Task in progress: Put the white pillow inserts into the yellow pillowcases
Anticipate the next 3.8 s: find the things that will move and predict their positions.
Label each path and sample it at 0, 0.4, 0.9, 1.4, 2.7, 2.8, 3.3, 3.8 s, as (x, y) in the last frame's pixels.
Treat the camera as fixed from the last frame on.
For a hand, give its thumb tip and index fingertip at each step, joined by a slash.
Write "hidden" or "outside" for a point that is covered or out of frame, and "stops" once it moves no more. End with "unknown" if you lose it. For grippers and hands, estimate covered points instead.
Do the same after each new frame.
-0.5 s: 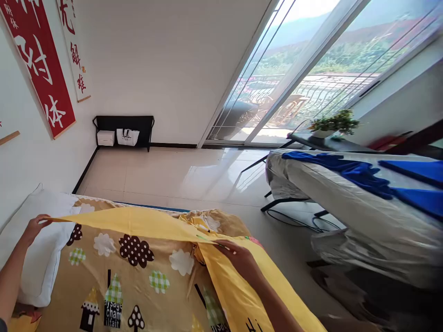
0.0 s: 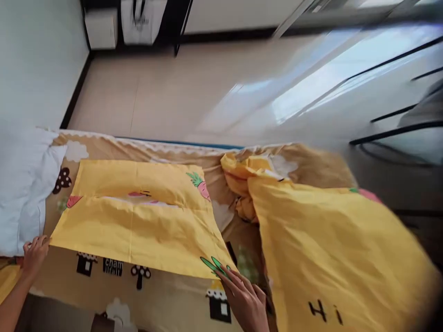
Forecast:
yellow pillowcase with carrot print: (138, 214) (143, 229) (148, 217) (148, 217) (148, 217) (148, 217) (148, 217) (145, 223)
left hand: (44, 248)/(52, 243) (46, 267)/(50, 262) (121, 239)/(124, 227) (102, 249)/(98, 234) (98, 187)/(91, 178) (110, 193)/(103, 182) (98, 198)/(93, 188) (130, 220)/(135, 208)
right hand: (228, 285)/(216, 275) (214, 318)/(204, 308) (140, 243)/(140, 230) (153, 263)/(157, 249) (193, 205)/(202, 199) (177, 205)/(186, 198) (185, 218)/(190, 210) (131, 237)/(130, 228)

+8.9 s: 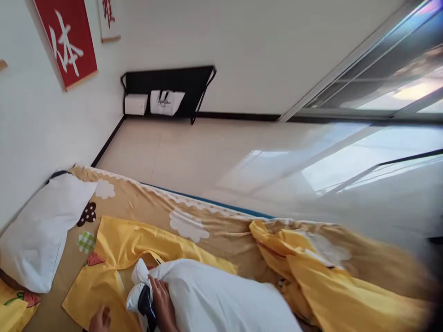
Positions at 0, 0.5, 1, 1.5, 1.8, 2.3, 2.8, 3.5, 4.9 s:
yellow pillowcase with carrot print: (128, 258) (143, 250) (139, 243) (138, 249) (137, 245) (144, 244) (140, 242) (138, 237) (150, 243)
white pillow insert: (215, 300) (208, 307) (220, 313) (222, 314) (207, 307) (226, 328) (221, 315) outside (215, 331)
left hand: (121, 292)/(120, 288) (120, 258)/(123, 256) (112, 265)/(115, 259) (116, 306)/(120, 308) (110, 290)/(113, 291) (113, 272)/(112, 277) (112, 296)/(112, 298) (119, 319)/(120, 322) (119, 252)/(121, 251)
right hand: (154, 286)/(143, 274) (143, 287)/(139, 274) (136, 269)/(133, 263) (129, 285)/(125, 274) (134, 299)/(129, 276) (161, 307)/(149, 286) (163, 291)/(155, 265) (131, 292)/(126, 291) (153, 277)/(152, 258)

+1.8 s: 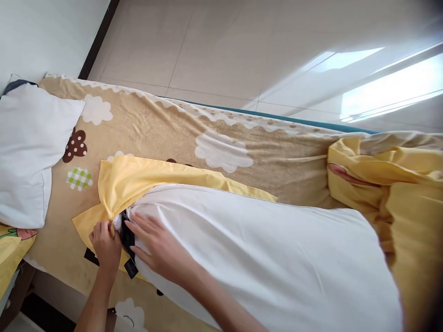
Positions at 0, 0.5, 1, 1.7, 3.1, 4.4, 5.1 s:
yellow pillowcase with carrot print: (142, 180) (152, 178) (146, 176) (142, 171) (163, 177) (163, 187) (132, 187)
white pillow insert: (263, 258) (275, 270) (279, 262) (274, 268) (254, 272) (233, 252) (232, 255)
left hand: (108, 229)/(111, 230) (111, 211)/(110, 216) (112, 231)/(112, 233) (122, 249)/(122, 250) (116, 190)/(119, 188) (149, 201)/(153, 193) (94, 241)/(88, 233)
right hand: (138, 241)/(131, 217) (174, 242)/(158, 222) (178, 229)/(168, 203) (134, 229)/(128, 228) (164, 215)/(163, 193) (164, 190)/(157, 179) (140, 265)/(123, 250)

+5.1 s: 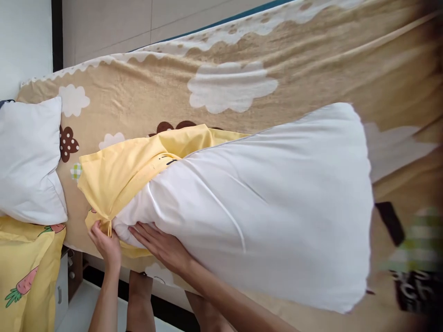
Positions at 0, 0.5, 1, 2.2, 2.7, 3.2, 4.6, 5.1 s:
yellow pillowcase with carrot print: (128, 171) (126, 170) (127, 174) hidden hidden hidden hidden outside
white pillow insert: (249, 212) (256, 221) (257, 216) (174, 262) (145, 265) (128, 283) outside outside
left hand: (107, 227)/(101, 222) (152, 254)/(154, 265) (140, 247)/(140, 263) (156, 209)/(177, 194) (112, 219)/(120, 197) outside/(153, 308) unknown
right hand: (151, 240)/(131, 230) (128, 232)/(127, 237) (248, 220)/(224, 203) outside (155, 325)/(136, 310) outside/(123, 323) outside outside

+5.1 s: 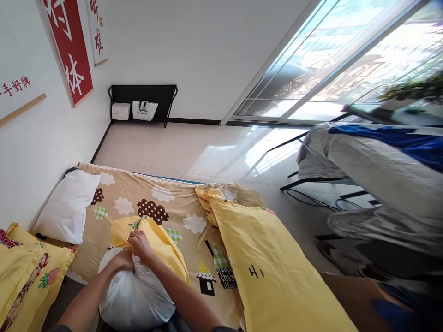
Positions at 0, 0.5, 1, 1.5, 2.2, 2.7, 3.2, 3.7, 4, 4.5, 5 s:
yellow pillowcase with carrot print: (149, 240) (150, 235) (153, 239) (157, 242) (151, 238) (146, 236) (151, 238) (151, 239) (151, 235) (149, 228) (147, 228)
white pillow insert: (135, 290) (146, 282) (148, 285) (141, 281) (140, 278) (128, 270) (137, 272) (141, 270) (143, 273) (151, 261) (152, 260)
right hand: (131, 244)/(130, 247) (160, 247)/(155, 244) (160, 253)/(157, 253) (142, 262)/(142, 253) (158, 265)/(155, 252) (142, 247)/(136, 240) (142, 255)/(137, 246) (108, 279)/(109, 259) (120, 278)/(110, 260) (148, 260)/(140, 250) (140, 264)/(132, 247)

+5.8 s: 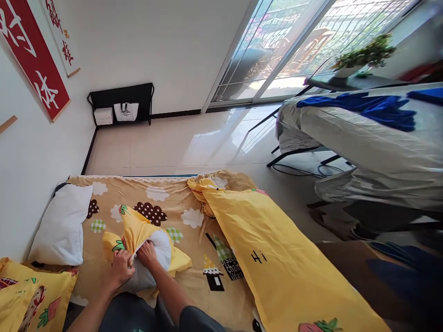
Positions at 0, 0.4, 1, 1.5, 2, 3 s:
yellow pillowcase with carrot print: (137, 234) (136, 234) (137, 244) (140, 220) (147, 247) (155, 227)
white pillow insert: (145, 263) (147, 266) (141, 279) (137, 257) (165, 228) (164, 255)
left hand: (129, 266)/(131, 263) (123, 266)/(130, 264) (112, 279)/(117, 269) (123, 221)/(126, 216) (141, 284)/(142, 276) (145, 220)/(150, 219)
right hand: (136, 250)/(132, 247) (165, 258)/(156, 241) (152, 252)/(150, 252) (159, 244)/(158, 246) (195, 267)/(190, 267) (153, 240)/(153, 241)

